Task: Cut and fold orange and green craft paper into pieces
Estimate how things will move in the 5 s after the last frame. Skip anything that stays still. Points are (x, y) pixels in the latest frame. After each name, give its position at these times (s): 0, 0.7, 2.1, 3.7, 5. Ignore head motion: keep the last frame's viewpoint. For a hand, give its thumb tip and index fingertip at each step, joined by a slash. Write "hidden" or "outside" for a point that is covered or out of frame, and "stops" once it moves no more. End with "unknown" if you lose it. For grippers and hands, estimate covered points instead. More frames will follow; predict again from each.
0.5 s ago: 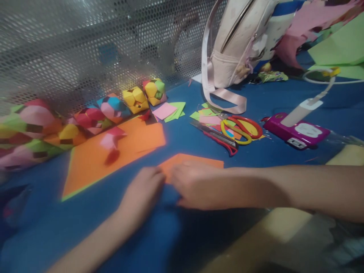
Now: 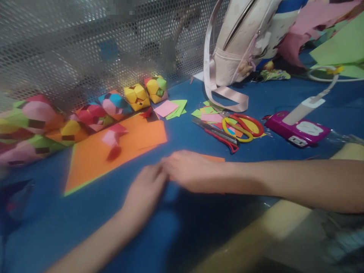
small orange paper sheet: (208, 158) (187, 174) (151, 141) (155, 151) (158, 151)
left hand: (163, 177)/(169, 170) (158, 174)/(151, 179) (154, 153)/(151, 146) unknown
right hand: (170, 175)/(164, 171) (173, 162)/(182, 157) (171, 141)/(168, 145) (177, 161)/(176, 158) (180, 163)/(168, 143)

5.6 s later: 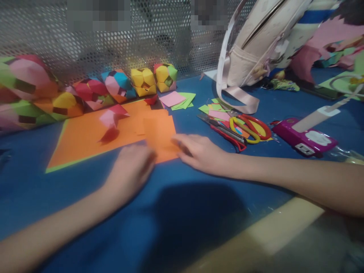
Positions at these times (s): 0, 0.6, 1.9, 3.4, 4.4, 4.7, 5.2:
small orange paper sheet: (161, 139) (160, 140) (161, 142) (166, 148) (173, 150) stops
red utility knife: (226, 134) (226, 134) (223, 125) (201, 144) (209, 165) stops
left hand: (153, 157)/(152, 165) (158, 161)/(168, 160) (147, 152)/(146, 150) (158, 142)/(158, 134) (168, 160)/(177, 156) stops
right hand: (179, 152)/(170, 142) (175, 154)/(170, 156) (201, 138)/(196, 144) (209, 148)/(203, 146) (225, 172)/(210, 166) (225, 173)/(211, 168) (227, 174)/(213, 170)

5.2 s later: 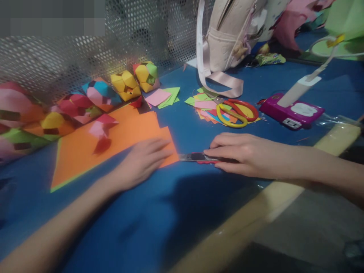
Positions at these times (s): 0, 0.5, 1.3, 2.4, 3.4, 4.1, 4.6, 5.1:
red utility knife: (202, 159) (205, 161) (201, 169) (196, 176) (189, 178) (185, 178) (185, 179) (182, 178)
right hand: (216, 164)/(204, 162) (216, 167)/(205, 164) (213, 175)/(205, 173) (210, 188)/(201, 181) (203, 189)/(195, 182) (200, 192)/(192, 183) (199, 193)/(191, 184) (197, 191)/(189, 183)

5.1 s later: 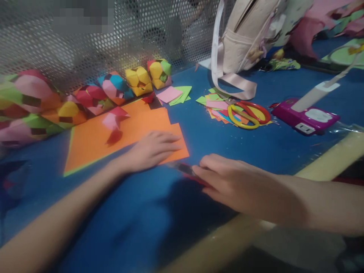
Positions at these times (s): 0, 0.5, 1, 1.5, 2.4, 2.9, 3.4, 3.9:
small orange paper sheet: (174, 146) (174, 146) (173, 143) (172, 142) (169, 127) (152, 116) (139, 108) (143, 108)
folded orange paper triangle: hidden hidden hidden hidden (173, 155) (173, 155) (177, 117) (179, 116)
red utility knife: (191, 173) (186, 174) (195, 168) (206, 116) hidden hidden hidden hidden
left hand: (172, 153)/(180, 149) (172, 153)/(181, 149) (172, 153)/(181, 149) (169, 151)/(174, 138) (149, 127)/(148, 120) (145, 129)/(135, 116) (141, 129)/(129, 118) (144, 129)/(132, 119)
right hand: (205, 186)/(198, 177) (201, 187)/(194, 179) (206, 171)/(199, 173) (204, 125)/(202, 121) (183, 109)/(183, 109) (187, 103)/(182, 103) (185, 116)/(184, 123) (184, 116)/(173, 111)

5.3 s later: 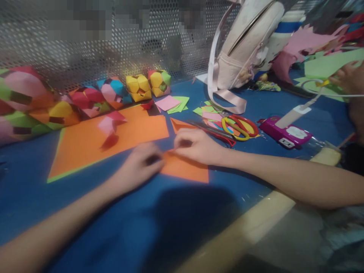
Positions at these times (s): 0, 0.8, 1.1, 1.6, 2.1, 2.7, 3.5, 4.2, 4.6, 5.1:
small orange paper sheet: (185, 167) (174, 166) (169, 160) (168, 165) (167, 169) (170, 168) (160, 161) (163, 165) (162, 166) (164, 167)
red utility knife: (217, 135) (217, 135) (217, 135) (217, 135) (217, 135) (217, 135) (228, 140) (203, 137) stops
scissors with yellow and red handles: (234, 127) (234, 127) (234, 127) (234, 127) (234, 127) (234, 127) (235, 122) (236, 117) (228, 123) (234, 127)
left hand: (166, 160)/(164, 163) (160, 149)/(161, 152) unknown
right hand: (172, 152)/(179, 153) (172, 152)/(173, 153) (181, 145)/(181, 147) (179, 149)/(180, 150) (176, 156)/(178, 157) (175, 154)/(178, 156) (197, 139)/(207, 146) (214, 131)/(216, 135) (226, 128)/(227, 129) (238, 132)/(237, 128)

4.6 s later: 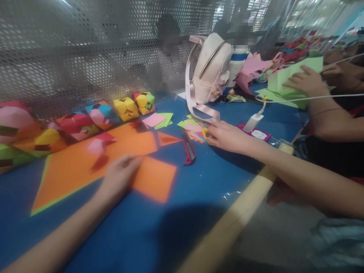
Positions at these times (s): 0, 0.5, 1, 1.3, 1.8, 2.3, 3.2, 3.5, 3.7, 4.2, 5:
small orange paper sheet: (154, 179) (154, 180) (155, 182) (157, 190) (164, 192) (165, 195) (164, 198) (163, 197) (163, 198) (164, 200) (165, 202)
scissors with yellow and red handles: (208, 133) (213, 136) (205, 162) (193, 168) (194, 171) (192, 174) (193, 177) stops
right hand: (207, 137)/(208, 138) (217, 140)/(216, 137) (192, 172)/(186, 158) (185, 183)/(185, 175) (186, 191)/(185, 180) (184, 187)/(182, 178) (184, 192)/(184, 178) (185, 193)/(182, 176) (186, 192)/(182, 176) (188, 193)/(183, 177) (189, 194)/(182, 175)

